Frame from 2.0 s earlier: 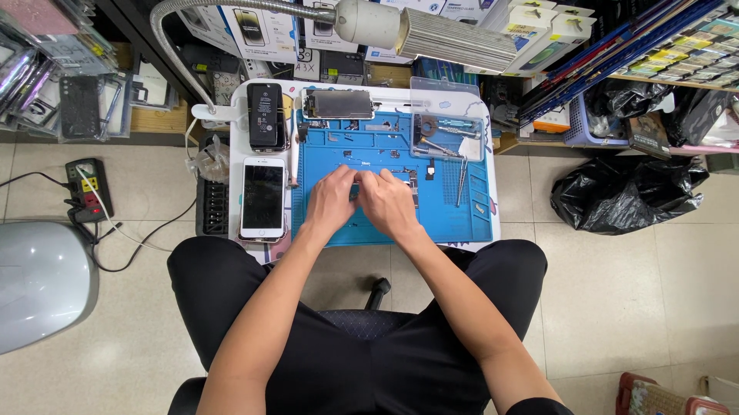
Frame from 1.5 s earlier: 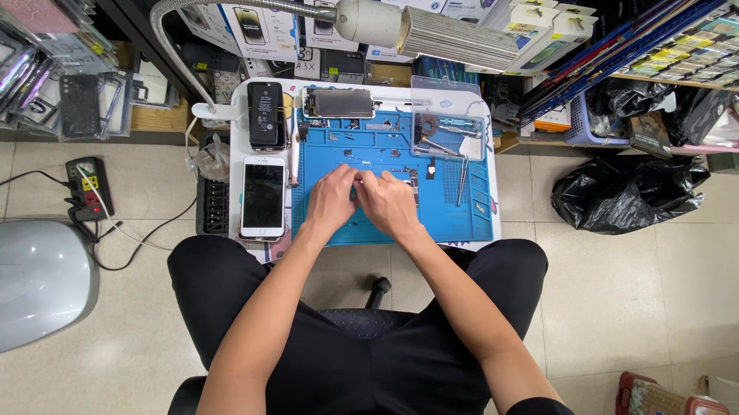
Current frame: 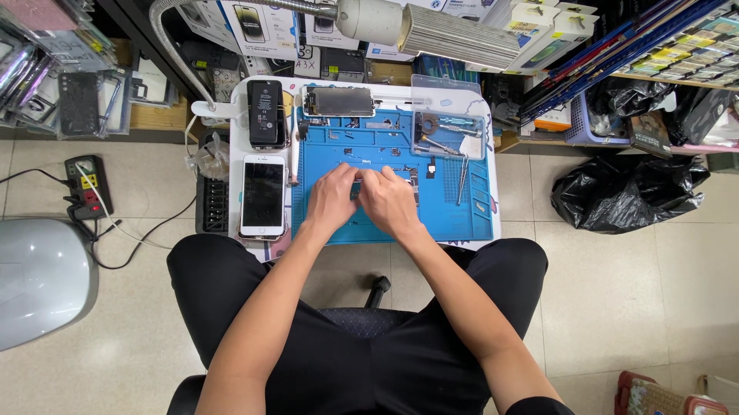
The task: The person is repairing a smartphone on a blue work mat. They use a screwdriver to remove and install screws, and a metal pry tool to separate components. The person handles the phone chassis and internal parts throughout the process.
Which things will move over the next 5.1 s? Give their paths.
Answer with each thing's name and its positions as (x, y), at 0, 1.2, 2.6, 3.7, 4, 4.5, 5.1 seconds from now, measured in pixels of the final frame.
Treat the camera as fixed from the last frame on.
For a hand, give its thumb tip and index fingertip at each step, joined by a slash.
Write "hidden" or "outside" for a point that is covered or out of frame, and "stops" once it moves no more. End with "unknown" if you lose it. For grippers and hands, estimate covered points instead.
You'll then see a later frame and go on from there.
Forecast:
smartphone chassis: (357, 187) (360, 184) (375, 185) stops
metal tweezers: (462, 181) (462, 181) hidden (437, 188) (416, 196) (392, 194) (389, 194)
right hand: (363, 181)/(360, 175) (366, 176)/(365, 175) (463, 150)/(456, 147) (448, 175)/(442, 163) (400, 187)/(407, 172) (373, 195)/(374, 196) (372, 194)/(371, 195)

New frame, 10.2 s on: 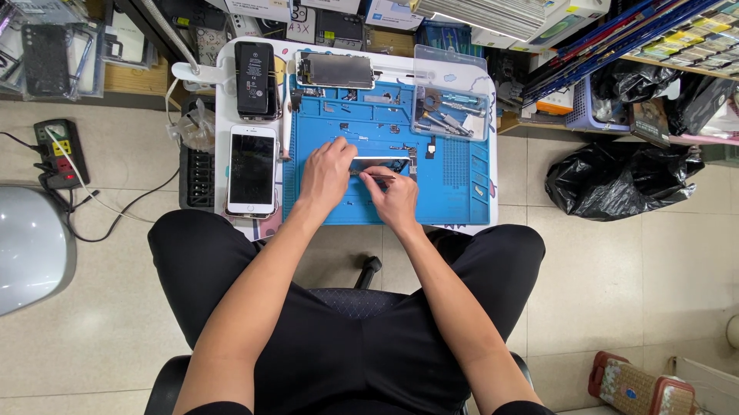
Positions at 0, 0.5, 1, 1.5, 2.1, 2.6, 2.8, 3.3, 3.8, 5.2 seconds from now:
metal tweezers: (381, 175) (382, 176) (381, 178) (381, 177) (420, 161) (421, 105) (416, 105) (409, 110) stops
right hand: (368, 175)/(366, 174) (368, 176)/(365, 177) (368, 180)/(365, 179) (367, 181)/(364, 179) (394, 159)/(394, 160) (403, 106)/(403, 105) (399, 107)/(397, 106) (394, 112)/(389, 110) stops

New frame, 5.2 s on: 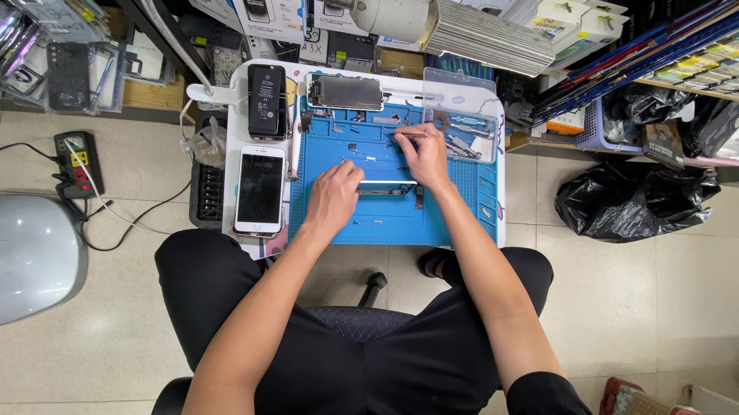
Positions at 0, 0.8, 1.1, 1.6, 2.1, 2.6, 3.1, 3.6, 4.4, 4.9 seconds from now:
metal tweezers: (413, 135) (410, 137) (409, 138) (410, 136) (412, 135) (413, 137) (413, 136) (412, 135) (470, 173) (476, 178)
right hand: (399, 137)/(395, 134) (398, 139)/(394, 133) (398, 139)/(394, 133) (397, 138)/(393, 133) (400, 136)/(397, 133) (401, 137)/(397, 134) (401, 137)/(397, 133) (400, 137)/(396, 134) (459, 170)/(460, 155) (460, 183)/(457, 185)

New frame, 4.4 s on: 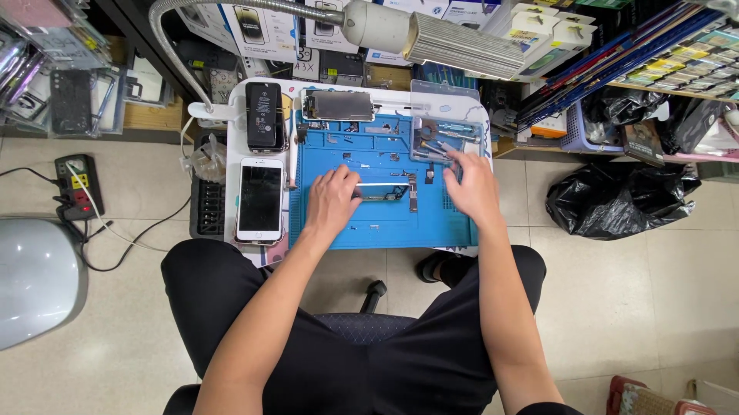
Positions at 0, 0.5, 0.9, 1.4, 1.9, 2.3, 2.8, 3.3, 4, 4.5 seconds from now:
smartphone chassis: (374, 191) (376, 193) (377, 192) (374, 192) (375, 191) (371, 176) (378, 178) (373, 176) (362, 183) (353, 189)
metal tweezers: (456, 169) (462, 172) (466, 174) (471, 177) stops
silver precision screwdriver: hidden hidden hidden (447, 148) (456, 135) (478, 166) (541, 178) (519, 184) (480, 186) (482, 224)
left hand: (359, 199)/(356, 185) (359, 201)/(356, 186) (359, 202)/(356, 185) (361, 200)/(354, 186) (357, 196)/(357, 184) (345, 183)/(356, 173) (344, 182)/(360, 169) (341, 181)/(354, 172) (326, 187)/(333, 181) (320, 194)/(327, 185)
right hand: (448, 172)/(449, 158) (451, 186)/(449, 187) (453, 190)/(450, 193) (448, 156)/(450, 149) (456, 141)/(462, 135) (463, 160)/(467, 154) (563, 175)/(538, 168) (547, 168)/(512, 180) (463, 184)/(460, 190) (483, 215)/(457, 221)

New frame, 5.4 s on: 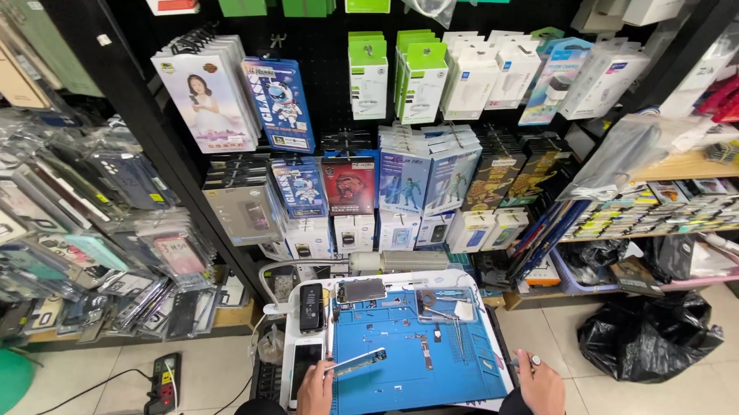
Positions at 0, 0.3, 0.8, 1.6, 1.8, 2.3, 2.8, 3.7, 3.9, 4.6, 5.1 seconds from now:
smartphone chassis: (356, 363) (357, 356) (358, 365) (380, 374) (381, 368) (387, 344) (393, 353) (389, 364) stops
silver precision screwdriver: (530, 361) (534, 357) (538, 347) (517, 345) (518, 344) (504, 334) (447, 342) (412, 357) (410, 360) (408, 355) (403, 354)
left hand: (328, 374)/(332, 367) (331, 373)/(335, 364) (332, 376)/(338, 370) (356, 378)/(361, 374) (358, 377)/(362, 370) (362, 355)/(365, 352) (369, 358)/(373, 353) (373, 366)/(375, 356) stops
right hand: (521, 355)/(515, 357) (529, 355)/(519, 356) (532, 342)/(520, 346) (509, 345)/(506, 340) (511, 345)/(507, 340) (493, 334)/(488, 331) (442, 341)/(438, 344) (400, 355)/(401, 356) stops

